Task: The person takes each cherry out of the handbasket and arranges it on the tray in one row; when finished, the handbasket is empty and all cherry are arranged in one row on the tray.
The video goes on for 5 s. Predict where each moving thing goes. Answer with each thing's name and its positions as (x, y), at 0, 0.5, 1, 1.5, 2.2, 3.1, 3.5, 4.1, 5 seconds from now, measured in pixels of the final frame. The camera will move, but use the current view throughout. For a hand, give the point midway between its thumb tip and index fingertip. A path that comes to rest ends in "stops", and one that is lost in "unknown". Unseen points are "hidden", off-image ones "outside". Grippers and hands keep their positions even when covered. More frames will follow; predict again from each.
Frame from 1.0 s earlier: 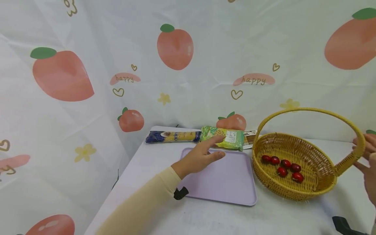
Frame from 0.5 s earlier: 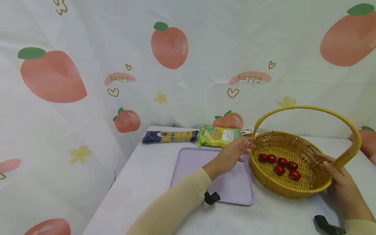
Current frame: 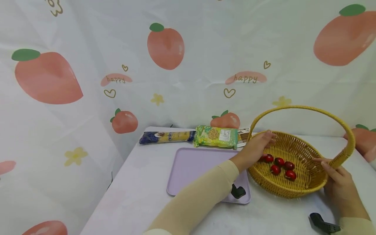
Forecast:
red cherry: (262, 158) hidden hidden hidden (276, 146) (234, 153) (238, 167) (242, 173) (244, 175)
left hand: (273, 135) (275, 134) (272, 153) unknown

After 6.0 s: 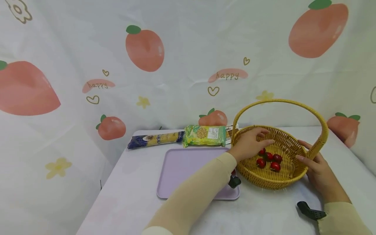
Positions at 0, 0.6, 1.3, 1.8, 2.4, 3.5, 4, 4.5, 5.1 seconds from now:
red cherry: (261, 152) hidden hidden hidden (247, 145) (220, 170) stops
left hand: (273, 139) (271, 154) (269, 150) (269, 138) (253, 147) (222, 172) (223, 172) (221, 165) (220, 152)

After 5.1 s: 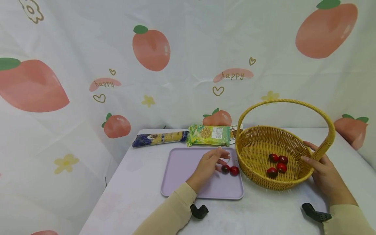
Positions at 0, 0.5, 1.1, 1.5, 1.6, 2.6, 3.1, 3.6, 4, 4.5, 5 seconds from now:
red cherry: (272, 173) (272, 173) (272, 173) (272, 173) (272, 173) (266, 152) (263, 142) (240, 146) (222, 151) (211, 160) (212, 166)
left hand: (225, 151) (246, 139) (274, 137) (282, 159) (282, 164) (280, 157) (271, 144) (244, 147) (227, 154) (213, 162) (214, 167)

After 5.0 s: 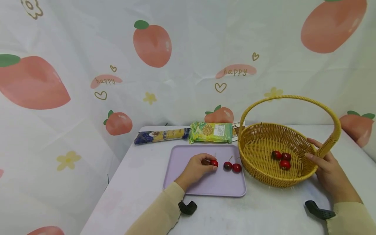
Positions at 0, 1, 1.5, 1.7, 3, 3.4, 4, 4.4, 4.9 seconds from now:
left hand: (216, 165) (221, 167) (219, 160) (218, 155) (270, 130) (281, 130) (283, 145) (280, 161) (283, 154)

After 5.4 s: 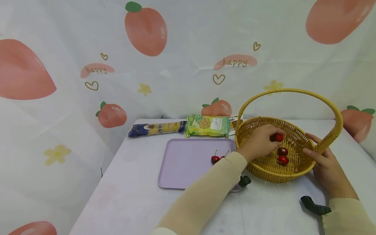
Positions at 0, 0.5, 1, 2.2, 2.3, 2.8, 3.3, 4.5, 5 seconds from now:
red cherry: (278, 138) (264, 136) (228, 136) (203, 155) (203, 156) (205, 157) stops
left hand: (284, 140) (269, 137) (233, 138) (205, 156) (206, 157) stops

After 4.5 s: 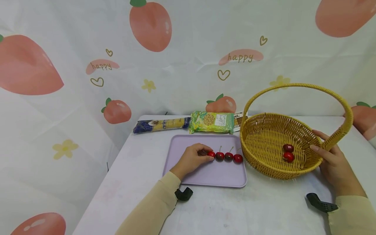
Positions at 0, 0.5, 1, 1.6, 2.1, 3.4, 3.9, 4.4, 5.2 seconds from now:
left hand: (212, 156) (212, 155) (211, 156) (207, 145) (215, 141) (293, 135) (301, 145) (297, 163) (288, 156)

